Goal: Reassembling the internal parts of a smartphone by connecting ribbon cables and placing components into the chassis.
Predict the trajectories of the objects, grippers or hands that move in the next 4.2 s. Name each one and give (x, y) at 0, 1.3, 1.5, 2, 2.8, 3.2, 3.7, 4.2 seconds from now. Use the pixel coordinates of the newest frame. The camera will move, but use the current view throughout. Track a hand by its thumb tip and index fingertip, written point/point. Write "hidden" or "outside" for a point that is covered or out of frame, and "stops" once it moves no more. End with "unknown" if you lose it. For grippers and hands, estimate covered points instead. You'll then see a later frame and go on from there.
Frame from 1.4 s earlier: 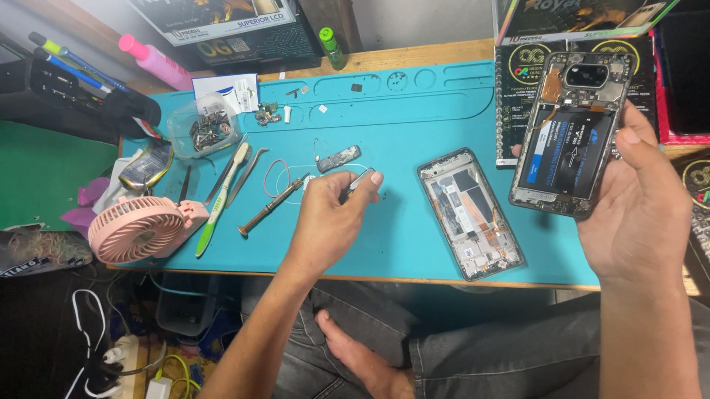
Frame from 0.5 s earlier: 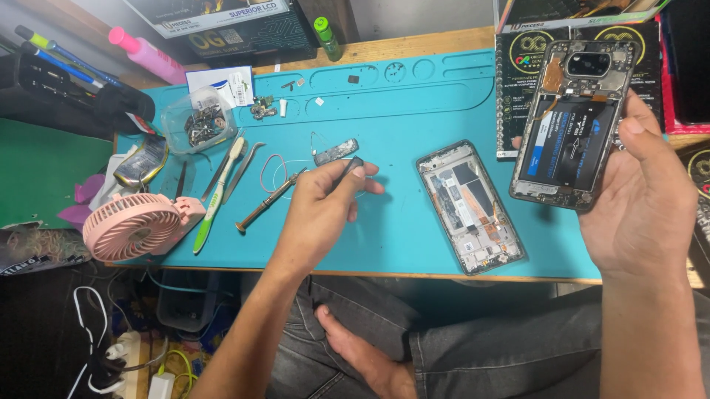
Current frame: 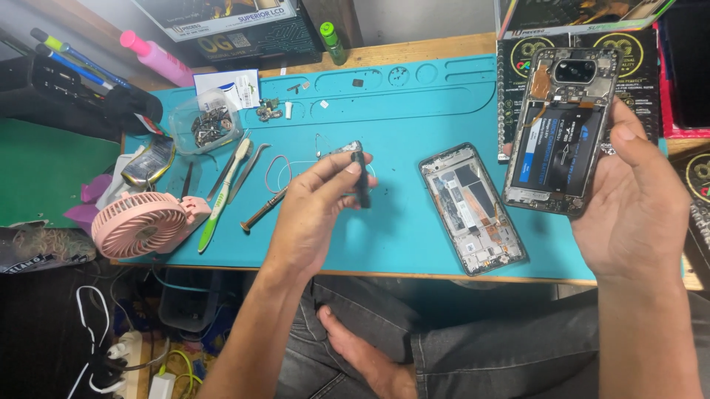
opened smartphone with battery: (562, 132) (508, 136) (504, 139) (509, 128) (505, 126) (511, 128) (549, 127) (525, 111)
black plastic cover strip: (362, 180) (480, 169) (481, 167) (436, 166) (457, 178) (455, 176) (444, 164) (496, 185)
left hand: (358, 165)/(368, 161) (468, 177)/(465, 152) (462, 177)/(461, 157) (416, 190)/(410, 167) (433, 190)/(432, 168) (432, 193)/(430, 172) (425, 190)/(421, 174) (462, 191)/(469, 173)
right hand: (610, 131)/(578, 87) (500, 171)/(509, 178) (508, 167)/(504, 169) (519, 195)/(533, 95) (494, 200)/(525, 90) (500, 197)/(514, 98) (605, 145)/(556, 106) (550, 197)/(561, 86)

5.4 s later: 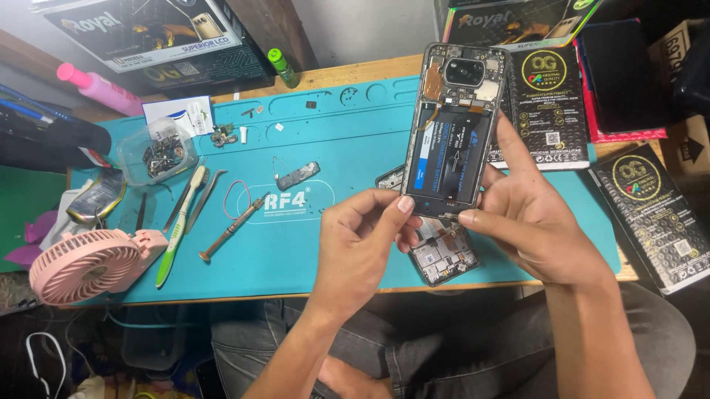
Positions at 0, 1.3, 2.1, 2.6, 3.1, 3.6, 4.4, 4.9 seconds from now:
opened smartphone with battery: (454, 131) (461, 132) (475, 123) (478, 123) (482, 142) (452, 151) (469, 142) (467, 144)
black plastic cover strip: (438, 207) (431, 206) (449, 188) (453, 193) (463, 213) (440, 217) (451, 206) (449, 209)
small precision screwdriver: (233, 227) (233, 227) (254, 234) (288, 230) (283, 222) (413, 215) (420, 219) (417, 220)
left hand: (410, 200)/(417, 211) (408, 198)/(414, 206) (245, 247)/(251, 227) (284, 238)/(291, 217) (277, 234)/(284, 214) (409, 218)/(424, 207) (412, 224)/(428, 209) (409, 225)/(426, 209)
right hand: (460, 212)/(485, 102) (455, 213)/(490, 110) (476, 198)/(491, 99) (504, 184)/(504, 99) (509, 178)/(501, 115) (444, 189)/(442, 182) (466, 179)/(460, 170) (466, 179)/(460, 173)

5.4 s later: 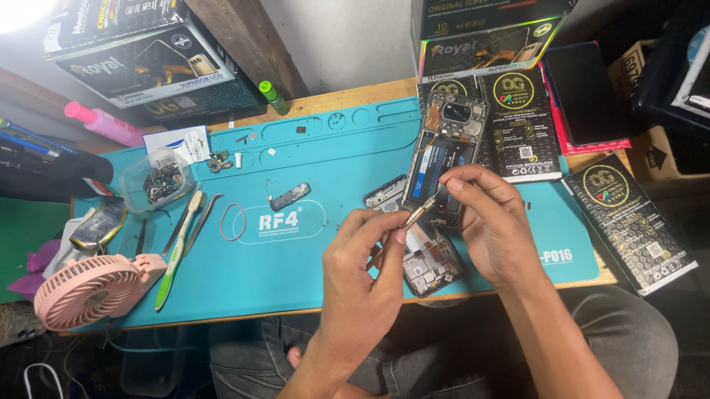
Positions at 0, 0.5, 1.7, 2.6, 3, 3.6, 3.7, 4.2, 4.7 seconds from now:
opened smartphone with battery: (448, 156) (448, 157) (490, 119) (469, 147) (466, 148) (477, 137) (482, 132) (488, 128) (477, 132)
black plastic cover strip: (436, 214) (436, 215) (440, 185) (446, 208) (445, 210) (436, 197) (435, 193) (435, 192) (430, 192)
left hand: (397, 232)/(413, 216) (399, 232)/(411, 212) (400, 222)/(407, 216) (408, 227)/(415, 207) (411, 230)/(418, 210) (398, 234)/(404, 220) (397, 235)/(400, 222) (402, 231)/(405, 219) (421, 217)/(392, 186)
right hand: (452, 183)/(449, 180) (450, 186)/(445, 182) (449, 195)/(526, 114) (464, 184)/(454, 174) (457, 185)/(449, 181) (441, 196)/(555, 97) (444, 196)/(549, 99) (444, 190)/(566, 104) (438, 192)/(541, 110)

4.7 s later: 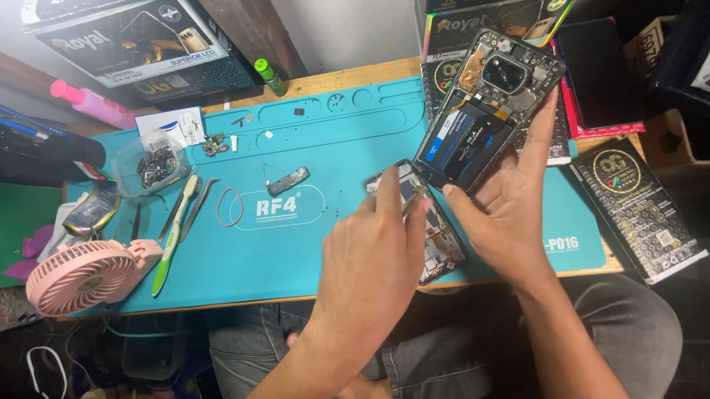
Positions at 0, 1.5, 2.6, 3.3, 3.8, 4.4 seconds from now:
opened smartphone with battery: (487, 113) (502, 113) (491, 107) (491, 129) (445, 149) (460, 143)
black plastic cover strip: (435, 177) (452, 177) (422, 163) (464, 191) (439, 211) (445, 205)
small precision screwdriver: (410, 205) (371, 184) (397, 191) (410, 199) (415, 195) (419, 202)
left hand: (425, 204)/(395, 170) (407, 175)/(410, 185) (435, 187)/(423, 185) (408, 201)/(418, 194) (414, 198)/(423, 193) (418, 210)/(425, 195)
right hand: (444, 178)/(557, 89) (476, 182)/(553, 86) (463, 196)/(557, 100) (513, 148)/(533, 94) (436, 185)/(434, 177) (455, 172)/(451, 163)

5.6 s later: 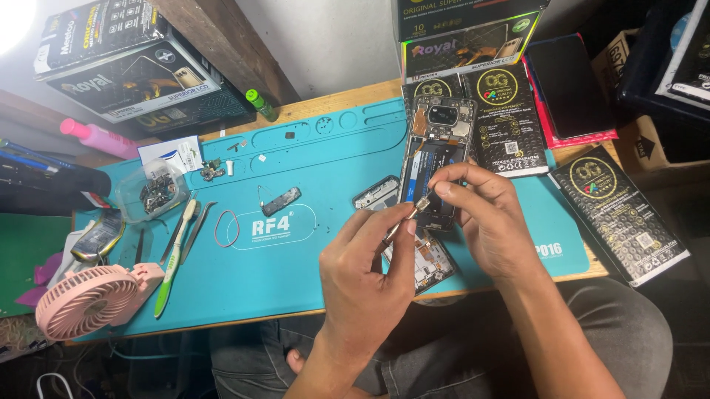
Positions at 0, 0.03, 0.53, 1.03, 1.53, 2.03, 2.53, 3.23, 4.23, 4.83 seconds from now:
opened smartphone with battery: (436, 162) (457, 126) (455, 128) (468, 128) (466, 129) (436, 155) (433, 156) (431, 160) (457, 136) (451, 139)
black plastic cover strip: (432, 219) (428, 187) (429, 187) (434, 188) (433, 191) (429, 216) (429, 218) (428, 222) (433, 196) (428, 196)
small precision screwdriver: (402, 225) (401, 225) (413, 238) (415, 233) (414, 231) (399, 220) (400, 224) (404, 219) (413, 236) (431, 217)
left hand: (406, 223)/(412, 208) (407, 222)/(412, 207) (414, 243)/(421, 231) (415, 237)/(420, 227) (416, 233)/(425, 218) (407, 218)/(410, 204) (410, 220)/(415, 204) (413, 218)/(417, 208) (418, 237)/(426, 227) (427, 220)/(414, 250)
right hand: (441, 188)/(433, 184) (441, 188)/(433, 184) (465, 163)/(484, 108) (456, 170)/(478, 113) (468, 163)/(495, 107) (444, 182)/(434, 180) (447, 177)/(445, 177) (445, 179)/(442, 179) (458, 170)/(495, 107) (450, 170)/(488, 109)

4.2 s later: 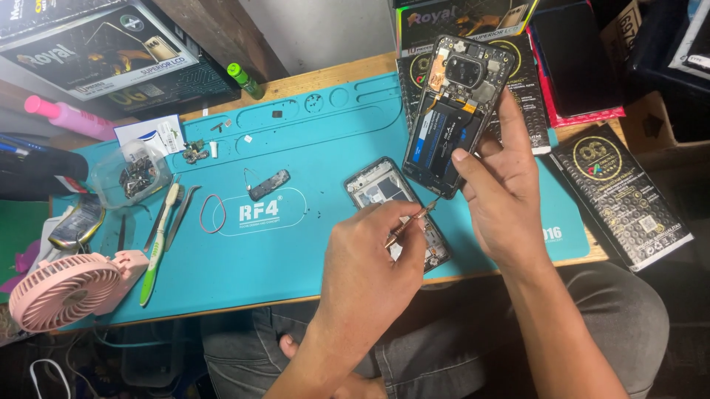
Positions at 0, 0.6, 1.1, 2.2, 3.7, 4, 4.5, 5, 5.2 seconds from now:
opened smartphone with battery: (457, 115) (450, 118) (450, 119) (444, 128) (445, 124) (456, 117) (448, 118) stops
small precision screwdriver: (408, 224) (428, 203) (429, 202) (395, 200) (385, 217) (389, 222) (403, 200) (410, 191) (406, 192)
left hand: (414, 225)/(422, 214) (423, 207)/(410, 237) (425, 208)/(410, 234) (394, 195)/(408, 206) (391, 216)/(395, 208) (397, 218)/(401, 211) (400, 205)/(385, 240) (405, 196)/(390, 222) (411, 192)/(387, 217)
right hand: (457, 153)/(499, 83) (449, 153)/(491, 86) (448, 154)/(491, 86) (447, 158)/(471, 98) (447, 154)/(518, 69) (455, 155)/(497, 82) stops

